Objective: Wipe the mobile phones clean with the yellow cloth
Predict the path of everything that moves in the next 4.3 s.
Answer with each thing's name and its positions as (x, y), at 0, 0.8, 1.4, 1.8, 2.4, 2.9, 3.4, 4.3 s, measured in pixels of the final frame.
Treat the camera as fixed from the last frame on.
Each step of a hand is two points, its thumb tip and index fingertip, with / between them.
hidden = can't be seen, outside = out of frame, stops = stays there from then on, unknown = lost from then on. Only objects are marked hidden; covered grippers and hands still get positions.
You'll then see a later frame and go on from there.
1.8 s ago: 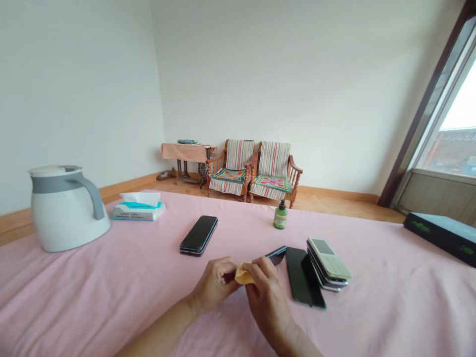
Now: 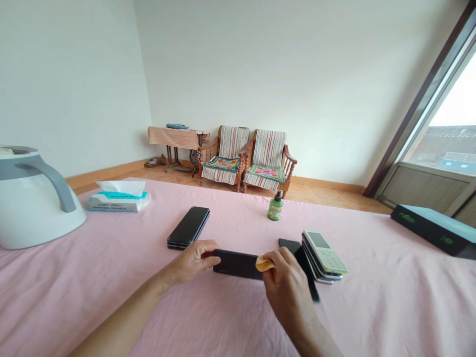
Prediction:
black smartphone: (244, 265) (245, 265) (255, 266) (238, 267) (245, 265) stops
yellow cloth: (264, 263) (266, 264) (219, 254) (245, 258) (285, 271) (290, 269) (289, 265) (287, 270)
right hand: (268, 268)/(260, 266) (275, 268)/(264, 264) (232, 262)/(221, 262) (254, 267)/(243, 262) (282, 248)/(277, 247) (285, 246)/(282, 244) (288, 244)/(291, 231) (279, 257)/(276, 247)

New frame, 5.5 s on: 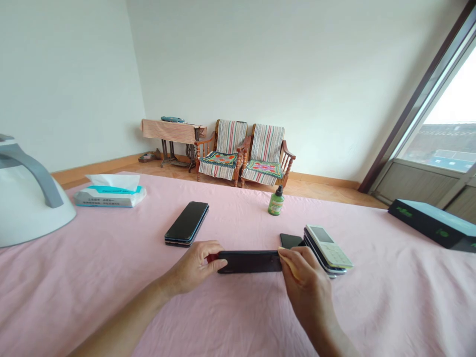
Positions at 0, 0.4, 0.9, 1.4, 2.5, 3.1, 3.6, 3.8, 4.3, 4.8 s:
yellow cloth: (291, 265) (279, 264) (265, 263) (273, 265) (278, 270) (287, 264) (289, 267) (287, 266) (276, 268) (284, 266)
right hand: (283, 259)/(277, 252) (275, 262)/(266, 251) (270, 266)/(259, 255) (273, 263)/(263, 253) (279, 264)/(267, 256) (283, 260)/(275, 254) (288, 260)/(281, 255) (286, 259)/(279, 256) (279, 263)/(268, 252) (281, 261)/(273, 253)

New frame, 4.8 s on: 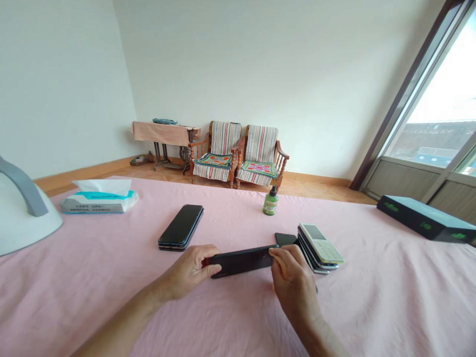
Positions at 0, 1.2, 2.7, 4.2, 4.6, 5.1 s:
yellow cloth: (278, 265) (274, 264) (276, 275) (274, 271) (266, 262) (265, 270)
right hand: (275, 260)/(267, 252) (274, 260)/(264, 253) (278, 256)/(272, 254) (274, 257)/(270, 257) (267, 257)/(259, 249) (268, 264)/(257, 267)

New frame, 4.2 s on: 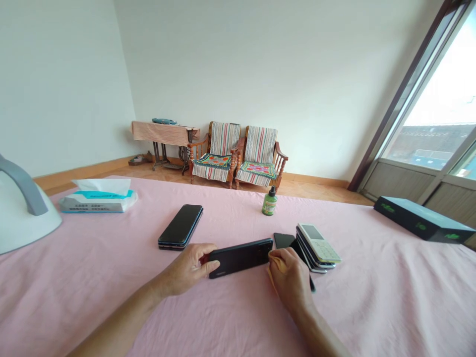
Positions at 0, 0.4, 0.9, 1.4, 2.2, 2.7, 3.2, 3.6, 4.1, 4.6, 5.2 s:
yellow cloth: (274, 270) (266, 261) (265, 269) (279, 273) (277, 269) (268, 273) (264, 275) (284, 265) (254, 274) (265, 267) (254, 266)
left hand: (222, 262)/(215, 271) (222, 262)/(216, 269) (222, 262)/(213, 272) (223, 257)/(215, 267) (233, 258)/(238, 249) (232, 263)/(239, 253) (231, 263)/(237, 254) (230, 264)/(238, 256) stops
right hand: (273, 256)/(269, 256) (267, 256)/(259, 248) (268, 263)/(257, 266) (273, 251)/(272, 246) (273, 264)/(267, 249) (268, 267)/(261, 253) (264, 270)/(255, 257) (283, 252)/(282, 246) (257, 281)/(247, 268) (265, 276)/(254, 261) (261, 281)/(247, 268)

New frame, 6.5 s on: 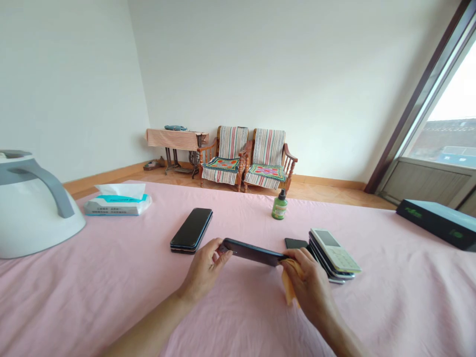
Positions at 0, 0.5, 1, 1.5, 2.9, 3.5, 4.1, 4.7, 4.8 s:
yellow cloth: (290, 281) (292, 277) (283, 254) (262, 262) (260, 270) stops
left hand: (233, 251)/(229, 255) (236, 258)/(235, 260) (236, 259)/(235, 266) (236, 261)/(235, 267) stops
right hand: (287, 260)/(281, 260) (290, 257)/(286, 250) (281, 248)/(276, 252) (264, 262)/(253, 256) (260, 264)/(249, 258) (266, 263)/(254, 258) stops

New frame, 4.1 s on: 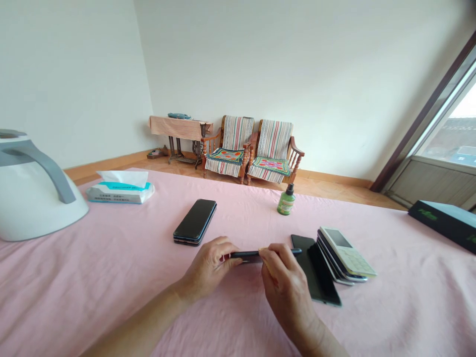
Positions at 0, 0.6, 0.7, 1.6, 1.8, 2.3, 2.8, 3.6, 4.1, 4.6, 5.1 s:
black smartphone: (257, 256) (256, 255) (257, 255) (264, 255) (264, 256) (264, 257) (269, 258) (256, 251) (256, 250) (255, 250) (259, 255)
yellow cloth: (268, 270) (267, 268) (268, 266) hidden hidden hidden (237, 260) (306, 257) (295, 261) (294, 276) (299, 286)
left hand: (246, 259)/(243, 263) (246, 258)/(243, 264) (245, 258)/(243, 263) (248, 261)/(244, 263) (247, 261)/(247, 261) (247, 261)/(245, 263) (247, 260)/(244, 267) (234, 247)/(229, 257) (235, 248)/(230, 258) (231, 251)/(231, 245) (246, 262)/(247, 268)
right hand: (270, 263)/(256, 258) (270, 263)/(257, 258) (272, 262)/(259, 257) (252, 268)/(237, 258) (255, 268)/(240, 257) (253, 270)/(240, 258) (248, 275)/(232, 261) (299, 246)/(292, 238) (295, 245)/(288, 236) (286, 251)/(283, 250) (286, 254)/(291, 262)

